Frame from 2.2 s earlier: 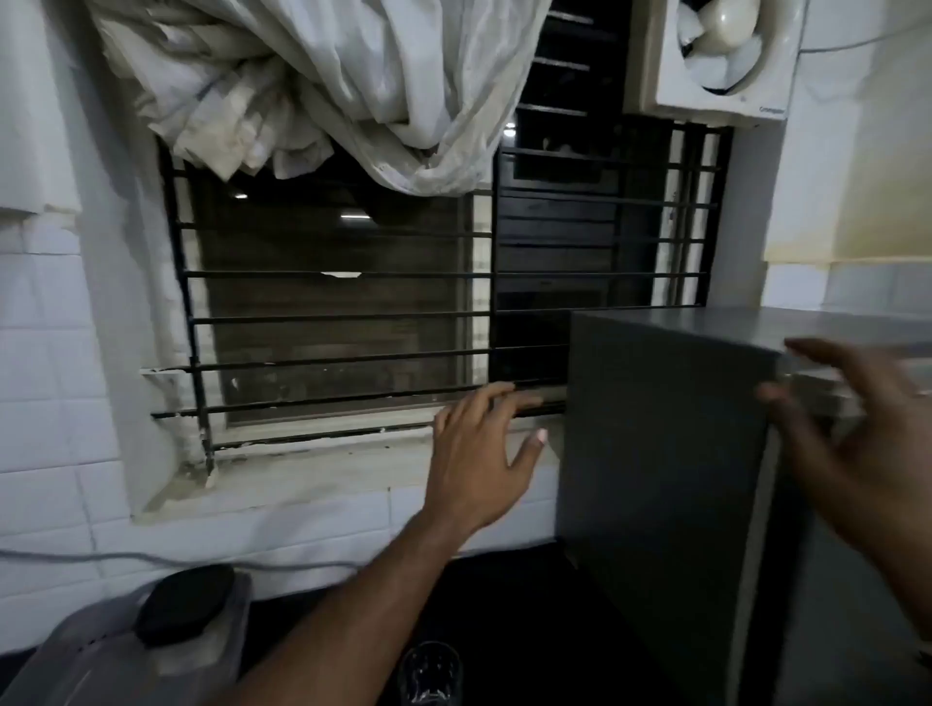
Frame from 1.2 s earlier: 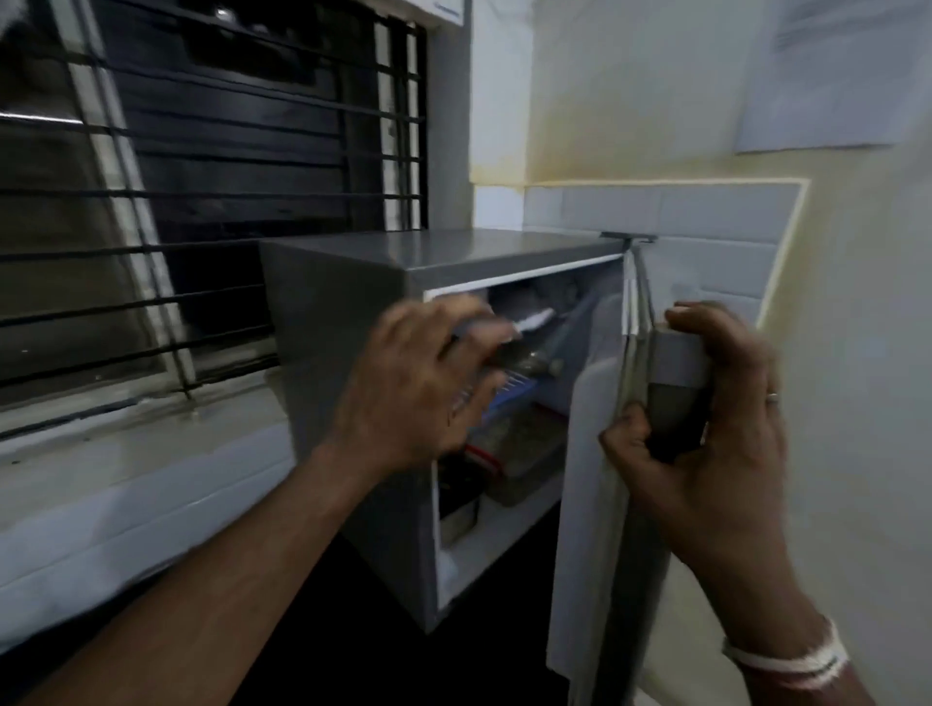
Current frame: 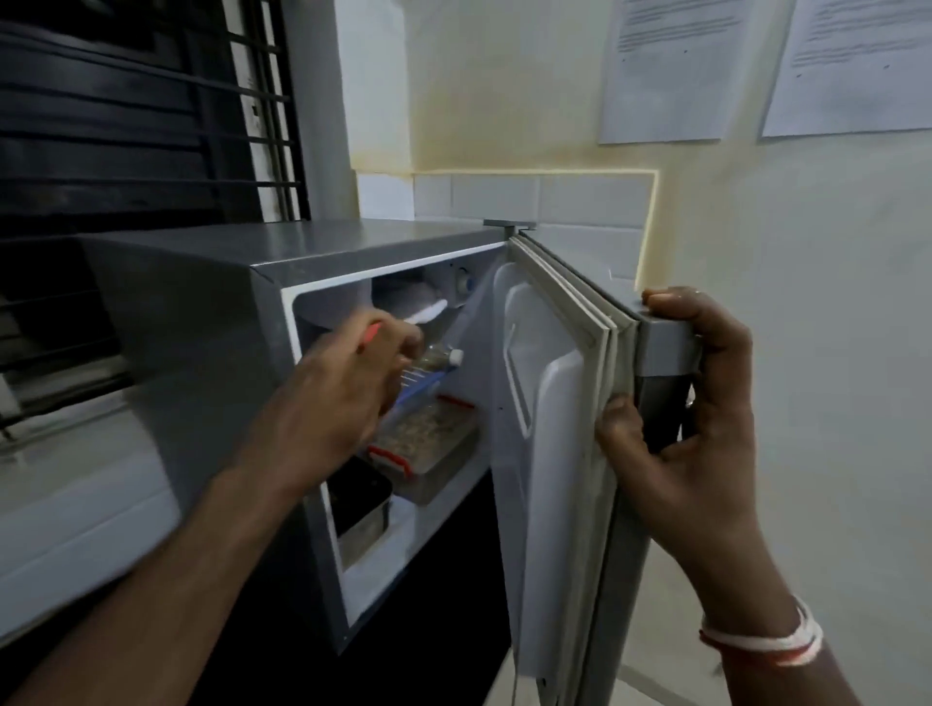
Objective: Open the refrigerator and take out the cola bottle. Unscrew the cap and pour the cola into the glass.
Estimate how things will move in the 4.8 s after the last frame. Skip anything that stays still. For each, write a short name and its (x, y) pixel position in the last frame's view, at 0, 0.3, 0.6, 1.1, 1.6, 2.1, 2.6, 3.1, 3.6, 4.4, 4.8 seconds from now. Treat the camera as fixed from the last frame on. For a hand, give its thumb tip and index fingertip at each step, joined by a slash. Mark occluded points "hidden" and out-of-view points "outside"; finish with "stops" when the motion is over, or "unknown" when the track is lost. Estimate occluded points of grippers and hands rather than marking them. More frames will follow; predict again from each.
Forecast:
grey refrigerator door: (568, 466) (431, 497) (400, 424) outside stops
cola bottle with red label: (390, 367) (277, 610) outside outside outside outside outside outside outside outside outside
red bottle cap: (371, 333) (210, 529) outside outside outside outside outside outside outside hidden hidden
left hand: (393, 356)/(405, 347) (261, 543)/(221, 532) outside outside outside outside outside outside outside outside outside
right hand: (624, 397)/(656, 307) (394, 400)/(420, 299) (284, 371)/(291, 283) outside outside outside outside outside outside outside outside

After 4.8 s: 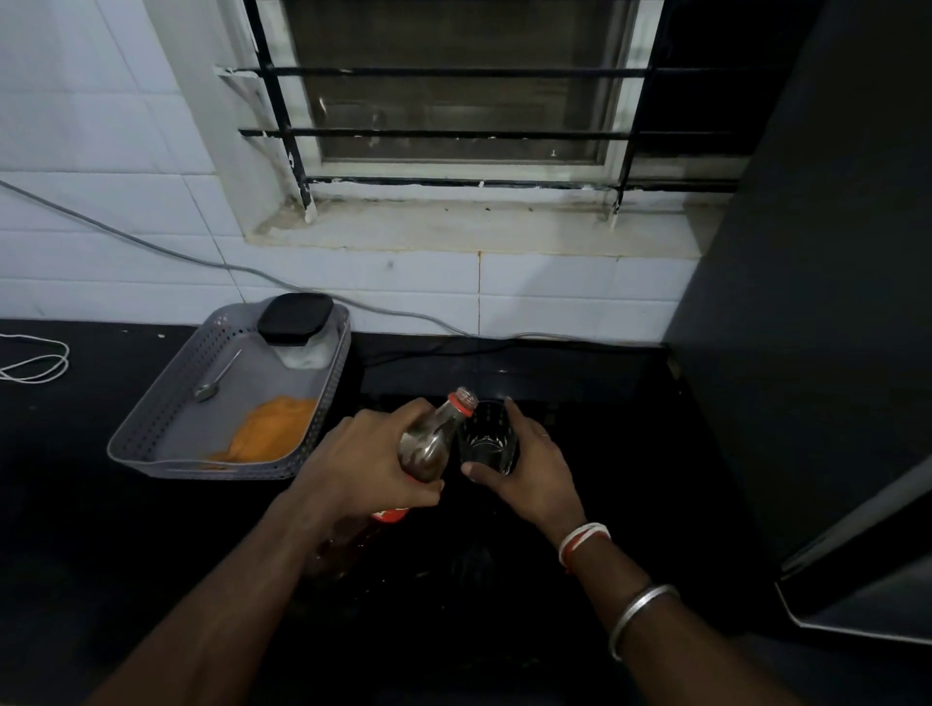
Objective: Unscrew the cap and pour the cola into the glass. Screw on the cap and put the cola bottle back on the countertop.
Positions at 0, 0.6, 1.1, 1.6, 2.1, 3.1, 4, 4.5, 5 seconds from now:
cola bottle with red label: (396, 488) (374, 499) (372, 494) (370, 495) (370, 498) (372, 498) (412, 448) (441, 440) (445, 439)
red bottle cap: hidden hidden hidden hidden hidden hidden (559, 467) (523, 379) (434, 364)
left hand: (444, 490)/(434, 425) (424, 506)/(420, 460) (423, 502)/(417, 458) (423, 497)/(415, 452) (425, 501)/(413, 454) (432, 496)/(418, 446) (460, 453)/(425, 389) (480, 452)/(440, 383) (484, 447)/(441, 383)
right hand: (465, 471)/(508, 401) (473, 464)/(507, 399) (472, 463)/(506, 396) (472, 464)/(506, 396) (471, 465)/(505, 397) (472, 465)/(507, 396) (561, 451)/(551, 430) (495, 370)/(492, 373) (416, 394)/(418, 351)

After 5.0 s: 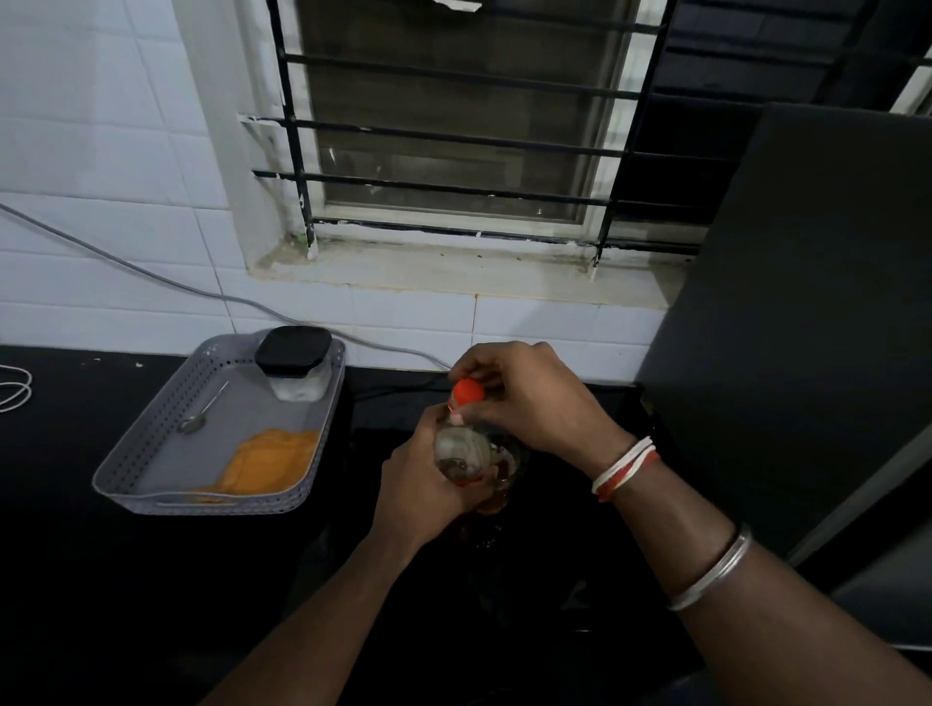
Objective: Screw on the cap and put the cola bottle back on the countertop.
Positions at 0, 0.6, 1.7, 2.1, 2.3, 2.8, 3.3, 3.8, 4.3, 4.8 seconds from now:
cola bottle with red label: (466, 466) (462, 464) (463, 467) (463, 468) (462, 467) (465, 463) (463, 464) (462, 464) (454, 458) (558, 514)
red bottle cap: (467, 393) (462, 387) (465, 391) (465, 396) (464, 395) hidden hidden hidden (462, 399) (587, 439)
left hand: (504, 473)/(462, 413) (501, 476)/(464, 413) (502, 482)/(465, 407) (501, 481)/(461, 416) (500, 480)/(460, 415) (507, 481)/(464, 404) (503, 478)/(460, 407) (505, 480)/(457, 407) (481, 490)/(444, 427) (557, 576)/(543, 489)
right hand: (451, 420)/(451, 381) (443, 413)/(470, 380) (448, 400)/(475, 383) (466, 400)/(445, 378) (451, 406)/(463, 382) (436, 375)/(495, 397) (430, 383)/(464, 377) (436, 386)/(448, 380) (429, 465)/(459, 424) (528, 547)/(573, 461)

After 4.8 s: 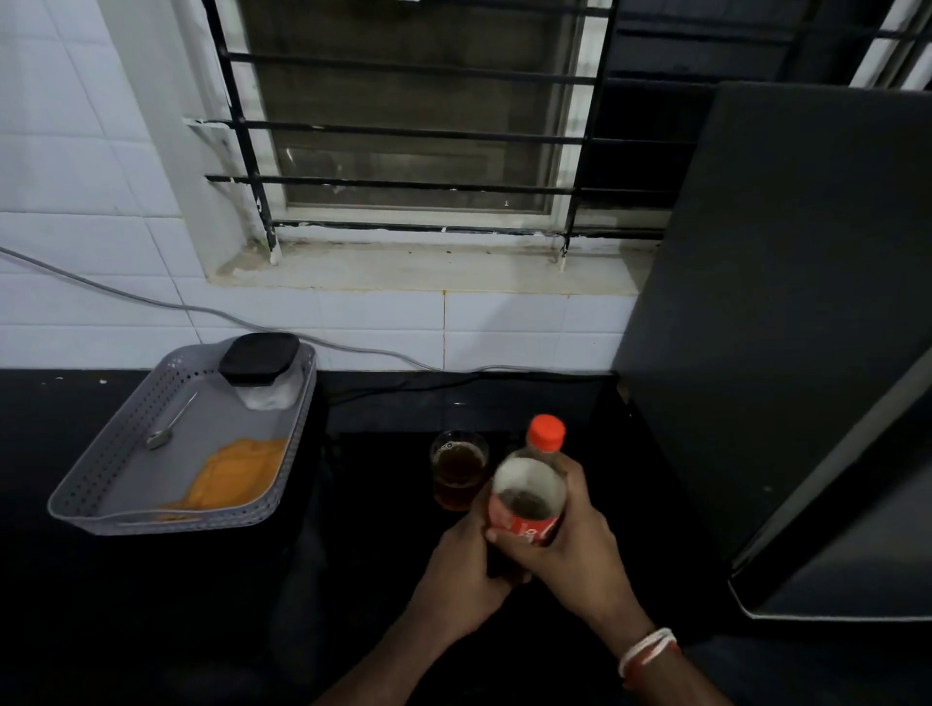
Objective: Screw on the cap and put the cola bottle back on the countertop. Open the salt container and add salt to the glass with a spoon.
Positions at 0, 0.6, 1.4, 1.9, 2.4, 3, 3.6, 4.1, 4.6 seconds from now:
cola bottle with red label: (524, 509) (572, 429) (557, 415) stops
red bottle cap: (546, 432) (595, 358) (579, 346) stops
clear drinking glass: (459, 470) (458, 461) (460, 448) stops
clear salt container with black hinged lid: (264, 371) (264, 371) (264, 371) (264, 371) (256, 351) (347, 443) (346, 444) (338, 437) (336, 431)
left hand: (527, 571)/(511, 485) (486, 498)/(440, 434) (466, 489)/(426, 415) (247, 362)/(228, 362) (237, 351)/(236, 347) (328, 474)/(315, 440) (357, 471)/(317, 431) (377, 476)/(329, 424) (357, 502)/(305, 448)
right hand: (492, 546)/(535, 456) (536, 448)/(590, 404) (528, 469)/(592, 450) (300, 393)/(317, 365) (246, 381)/(283, 335) (359, 495)/(378, 427) (338, 478)/(343, 433) (333, 386)/(326, 359) (380, 405)/(377, 378)

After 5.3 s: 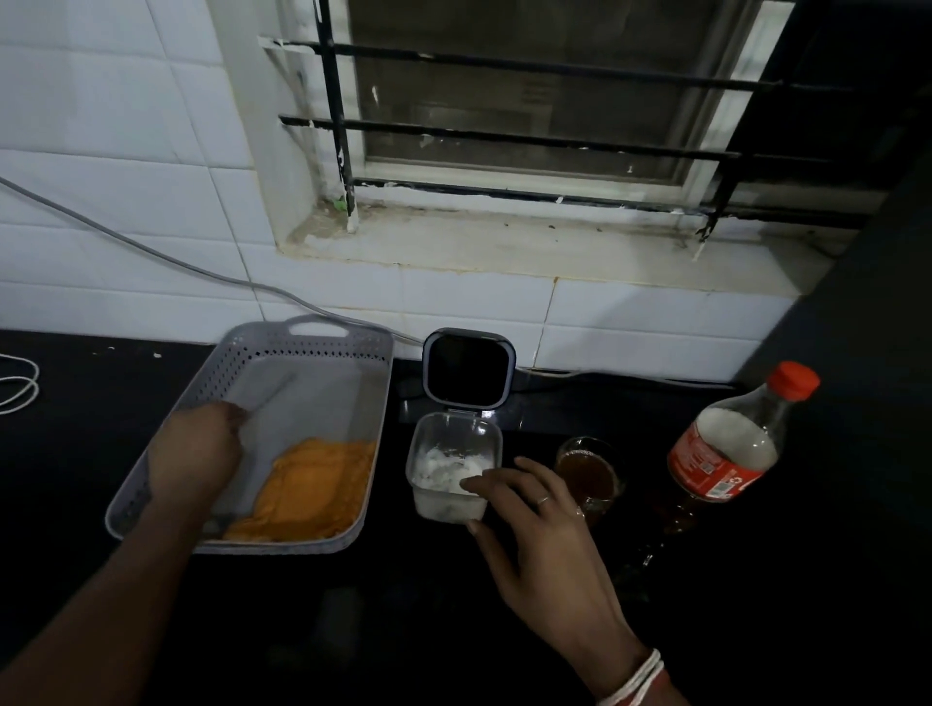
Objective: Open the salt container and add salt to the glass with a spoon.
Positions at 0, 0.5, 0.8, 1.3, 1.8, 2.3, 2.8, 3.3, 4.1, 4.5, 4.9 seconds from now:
small metal spoon: (259, 403) (531, 450) (498, 443) (477, 472) (493, 444) (573, 453) (627, 464) hidden hidden hidden hidden
left hand: (225, 427)/(238, 418) (459, 499)/(479, 470) (450, 521)/(431, 495) (446, 505)/(434, 491) (442, 509)/(410, 463) (449, 506)/(415, 467) (561, 532)/(545, 481) (589, 588)/(575, 529) (602, 604)/(585, 513) stops
right hand: (473, 524)/(467, 482) (540, 430)/(524, 434) (514, 434)/(503, 431) (481, 455)/(477, 456) (519, 434)/(516, 432) (616, 450)/(600, 442) (638, 463)/(624, 453) (614, 464)/(590, 457) (603, 462)/(583, 457) (610, 456)/(589, 452) (610, 458)/(591, 451)

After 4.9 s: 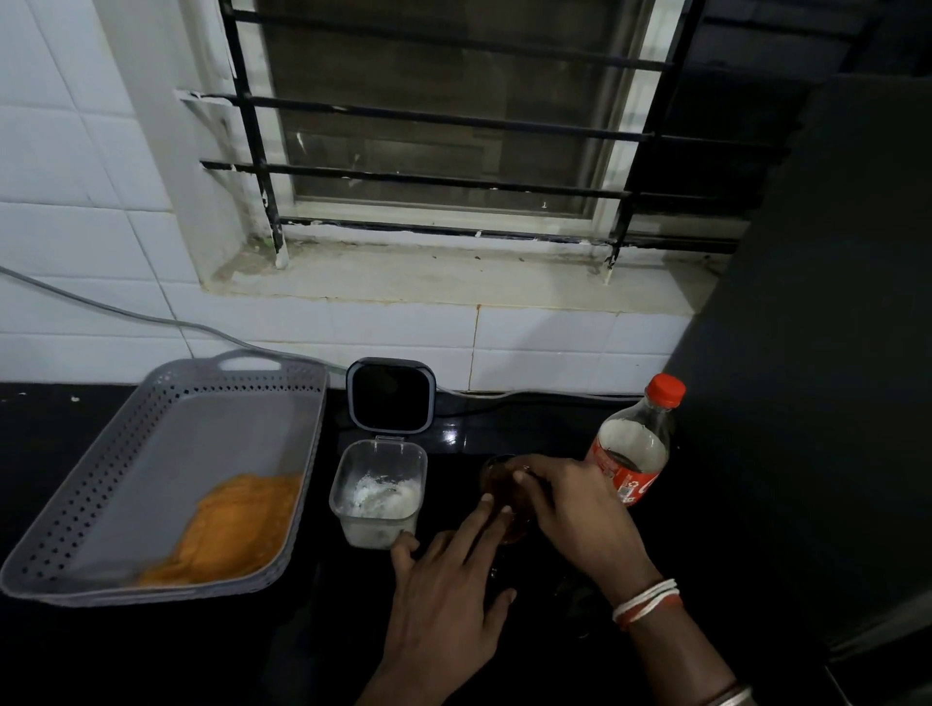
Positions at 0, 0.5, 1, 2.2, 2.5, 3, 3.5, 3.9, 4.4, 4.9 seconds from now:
clear salt container with black hinged lid: (379, 492) (379, 492) (379, 492) (379, 492) (379, 492) (379, 492) (372, 495) (384, 487) (384, 489) (289, 387)
small metal spoon: hidden (526, 483) (538, 487) (186, 451) (160, 445) (155, 454) stops
left hand: (520, 617)/(509, 526) (516, 618)/(510, 527) (518, 628)/(510, 527) (265, 605)/(252, 566) (280, 613)/(262, 576) (270, 603)/(266, 566) (315, 510)/(303, 470) (367, 501)/(369, 466) (367, 510)/(367, 478) (265, 411)/(234, 373)
right hand: (520, 471)/(505, 466) (531, 479)/(521, 478) (551, 477)/(536, 471) (214, 415)/(205, 424) (178, 420)/(182, 429) (235, 410)/(216, 372) (397, 474)/(383, 423) (402, 519)/(393, 463) (403, 527)/(394, 472) (318, 424)/(309, 380)

